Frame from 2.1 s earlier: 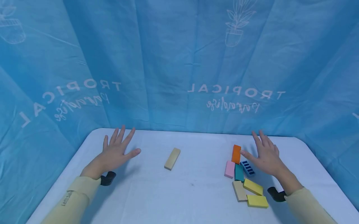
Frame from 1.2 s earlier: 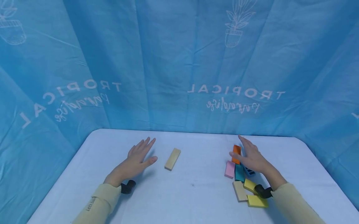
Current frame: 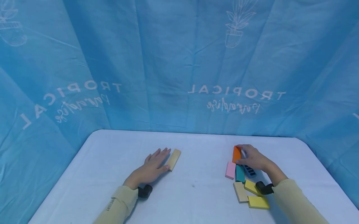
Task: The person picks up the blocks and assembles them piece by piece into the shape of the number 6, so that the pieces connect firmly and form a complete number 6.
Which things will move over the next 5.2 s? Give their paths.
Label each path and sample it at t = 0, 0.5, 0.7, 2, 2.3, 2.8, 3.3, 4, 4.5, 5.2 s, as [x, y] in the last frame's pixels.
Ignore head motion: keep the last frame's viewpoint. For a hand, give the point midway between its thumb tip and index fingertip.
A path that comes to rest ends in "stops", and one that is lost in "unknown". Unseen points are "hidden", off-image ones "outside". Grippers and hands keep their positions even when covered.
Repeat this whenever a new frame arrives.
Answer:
orange block: [237, 154] [236, 154] [237, 153] [235, 152] [235, 151] [234, 150] [231, 146] [222, 144] [214, 143] [203, 143]

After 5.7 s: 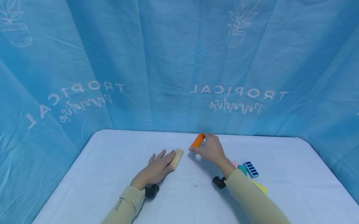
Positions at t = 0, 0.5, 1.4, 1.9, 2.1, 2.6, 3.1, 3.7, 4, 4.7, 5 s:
orange block: [197, 142] [192, 141] [186, 141] stops
right hand: [192, 142] [188, 140] [182, 141] [182, 141] [182, 141] [184, 140] [185, 141] [186, 141] [187, 138] [202, 142] [212, 147]

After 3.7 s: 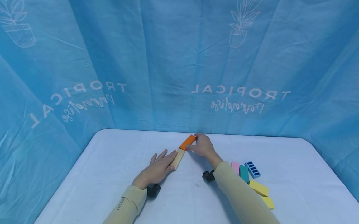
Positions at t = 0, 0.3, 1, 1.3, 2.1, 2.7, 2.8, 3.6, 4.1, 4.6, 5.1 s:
pink block: [236, 168] [236, 168] [236, 168] [236, 168] [236, 168] [234, 168] [234, 167] [232, 167] [227, 166] [218, 168] [207, 170]
right hand: [187, 140] [188, 138] [204, 142] [214, 147] [226, 165] [229, 168] [229, 168] [228, 165] [223, 165] [213, 166] [202, 170]

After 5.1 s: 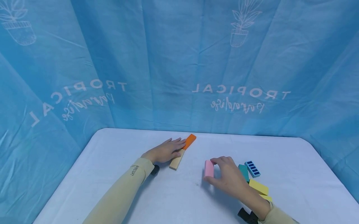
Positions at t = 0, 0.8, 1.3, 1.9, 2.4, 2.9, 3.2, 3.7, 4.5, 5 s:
pink block: [209, 170] [192, 175] [184, 177] [177, 178] [174, 178] stops
right hand: [202, 169] [185, 174] [177, 176] [171, 178] [168, 178] [166, 177] [167, 176] [167, 177] [168, 178] [170, 178]

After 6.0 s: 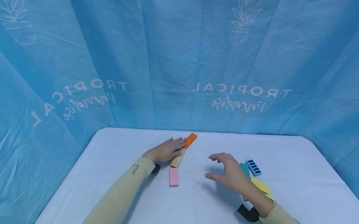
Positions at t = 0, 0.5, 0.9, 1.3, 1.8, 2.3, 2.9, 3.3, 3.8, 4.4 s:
teal block: [245, 170] [245, 170] [245, 170] [245, 170] [245, 171] [244, 170] [243, 170] [243, 170] [242, 169] [238, 168]
right hand: [202, 165] [217, 164] [226, 165] [233, 165] [236, 168] [236, 169] [235, 169] [236, 170] [235, 169] [231, 167]

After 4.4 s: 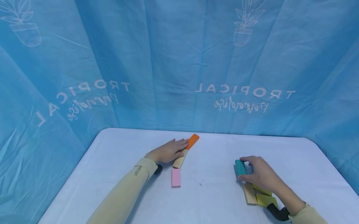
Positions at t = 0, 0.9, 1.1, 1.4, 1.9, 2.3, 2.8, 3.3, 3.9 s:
teal block: [241, 169] [228, 173] [225, 173] [220, 174] [215, 177] [210, 181] [204, 185] [197, 191] [190, 196]
right hand: [233, 168] [221, 171] [218, 172] [213, 173] [207, 176] [202, 179] [196, 183] [189, 190] [183, 196]

